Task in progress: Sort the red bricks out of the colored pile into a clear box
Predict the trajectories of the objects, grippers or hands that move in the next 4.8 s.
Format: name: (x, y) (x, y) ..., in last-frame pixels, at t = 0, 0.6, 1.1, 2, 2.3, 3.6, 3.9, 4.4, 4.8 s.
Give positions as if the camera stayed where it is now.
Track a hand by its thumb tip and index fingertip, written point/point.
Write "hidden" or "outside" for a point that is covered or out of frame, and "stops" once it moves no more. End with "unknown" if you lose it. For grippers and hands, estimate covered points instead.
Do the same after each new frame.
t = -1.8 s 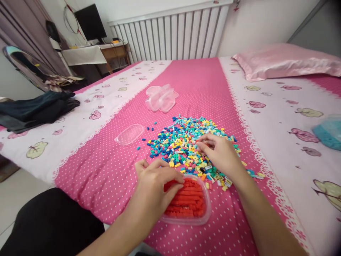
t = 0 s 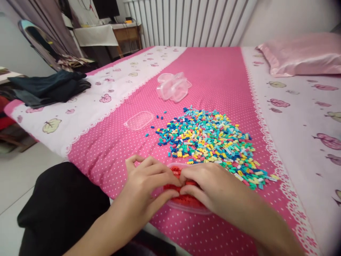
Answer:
left hand: (180, 187)/(181, 188) (176, 191)/(174, 192) (178, 191)/(175, 196) (179, 188)/(182, 190) (184, 191)/(182, 195) (180, 145)/(185, 135) (177, 144)/(185, 139) (180, 144)/(184, 141) (177, 139)/(183, 140)
right hand: (186, 186)/(189, 197) (185, 176)/(187, 183) (183, 182)/(175, 190) (195, 190)/(189, 196) (194, 192)/(191, 198) (205, 140)/(202, 142) (197, 145)/(190, 142) (192, 142)/(187, 142) (187, 137)/(185, 137)

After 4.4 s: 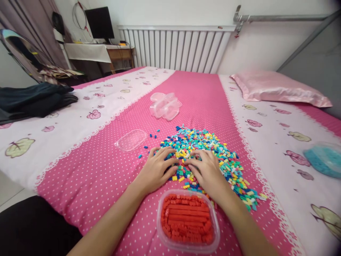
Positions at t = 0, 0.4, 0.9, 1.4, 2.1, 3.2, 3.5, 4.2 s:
small red brick: hidden hidden (216, 149) (255, 186) (240, 180) (202, 217) (205, 235) hidden
left hand: (177, 167)/(181, 163) (175, 162)/(180, 162) (175, 162)/(181, 161) (165, 166)/(175, 167) (167, 250)/(177, 181) (176, 242)/(185, 188) (176, 238)/(185, 189) (175, 242)/(183, 191)
right hand: (189, 163)/(183, 164) (184, 159)/(182, 159) (217, 148)/(216, 147) (253, 188)/(251, 184) (245, 182)/(240, 180) (208, 216)/(202, 219) (210, 227)/(207, 240) (205, 180)/(205, 162)

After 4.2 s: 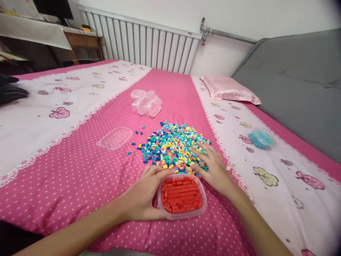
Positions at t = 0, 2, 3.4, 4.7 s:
clear box of red bricks: (182, 196) (181, 190) stops
small red brick: hidden hidden (190, 147) (192, 176)
left hand: (173, 219)/(176, 175) (162, 187)/(172, 176) (175, 212)/(175, 169) (175, 211)/(176, 170)
right hand: (191, 164)/(189, 151) (202, 139)/(198, 139) (192, 147)/(192, 147) (192, 178)/(194, 177)

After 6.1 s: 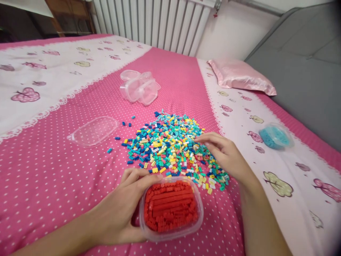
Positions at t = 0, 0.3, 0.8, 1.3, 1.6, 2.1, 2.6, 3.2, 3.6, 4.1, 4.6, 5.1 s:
red brick piece: hidden hidden hidden (187, 169) (189, 161) (156, 174) stops
small red brick: hidden hidden hidden hidden hidden (162, 170) (168, 171) (178, 213) (153, 227) (153, 220) (149, 232) (153, 227)
left hand: (156, 231)/(166, 181) (157, 231)/(166, 180) (156, 226)/(166, 180) (156, 227)/(165, 179) outside/(160, 182) (155, 174)/(154, 164) (153, 174)/(153, 173) (152, 171)/(153, 171) (153, 172)/(153, 171) stops
right hand: (203, 143)/(192, 144) (191, 146)/(179, 147) (190, 167)/(186, 167) (189, 167)/(187, 169) (191, 163)/(190, 163) (166, 172)/(162, 171) (169, 172)/(167, 169) (185, 210)/(181, 218) (158, 223)/(155, 238) (160, 211)/(154, 228) (152, 228)/(151, 238) (162, 209)/(156, 230)

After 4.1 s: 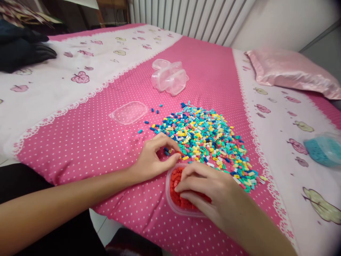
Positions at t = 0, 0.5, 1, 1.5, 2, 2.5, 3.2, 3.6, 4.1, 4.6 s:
red brick piece: (180, 155) (180, 155) (180, 155) (181, 153) (183, 157) (183, 161) (183, 161) (183, 159) (182, 158) (176, 147)
small red brick: (177, 193) (173, 201) (177, 198) hidden hidden hidden hidden hidden hidden hidden
left hand: (179, 154)/(180, 154) (180, 155)/(181, 154) (180, 155)/(180, 154) (181, 154)/(182, 153) (183, 158)/(182, 156) (186, 164)/(179, 163) (186, 164)/(179, 163) (185, 161)/(184, 156) (184, 161)/(185, 158) (178, 148)/(179, 148)
right hand: (184, 187)/(178, 198) (176, 199)/(175, 205) (186, 186)/(179, 201) (194, 162)/(184, 167) (188, 158)/(185, 160) (189, 160)/(185, 161) (188, 161)/(184, 162) (188, 161)/(187, 164) (188, 159)/(189, 166) (205, 149)/(201, 143)

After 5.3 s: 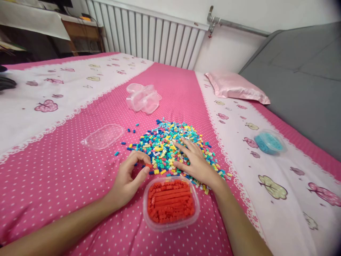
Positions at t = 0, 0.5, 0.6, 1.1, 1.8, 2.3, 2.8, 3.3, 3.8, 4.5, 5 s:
red brick piece: (149, 166) (149, 164) (149, 164) (149, 165) (149, 165) (149, 164) (149, 164) (152, 170) stops
small red brick: hidden hidden hidden hidden hidden hidden (192, 162) (184, 175) (162, 192) (163, 190) (164, 194)
left hand: (149, 165)/(150, 168) (148, 164)/(150, 166) (148, 164)/(150, 166) (147, 164)/(149, 165) (147, 164)/(149, 165) (147, 163)/(149, 165) (147, 164)/(149, 165) (151, 170)/(153, 170) (152, 170)/(153, 171) stops
right hand: (173, 163)/(173, 143) (170, 161)/(166, 147) (174, 156)/(173, 142) (195, 145)/(191, 134) (203, 147)/(196, 144) (198, 167)/(196, 164) (199, 167)/(192, 164) (187, 175)/(182, 177) (170, 188)/(164, 195) (171, 185)/(164, 190) (170, 188)/(166, 196)

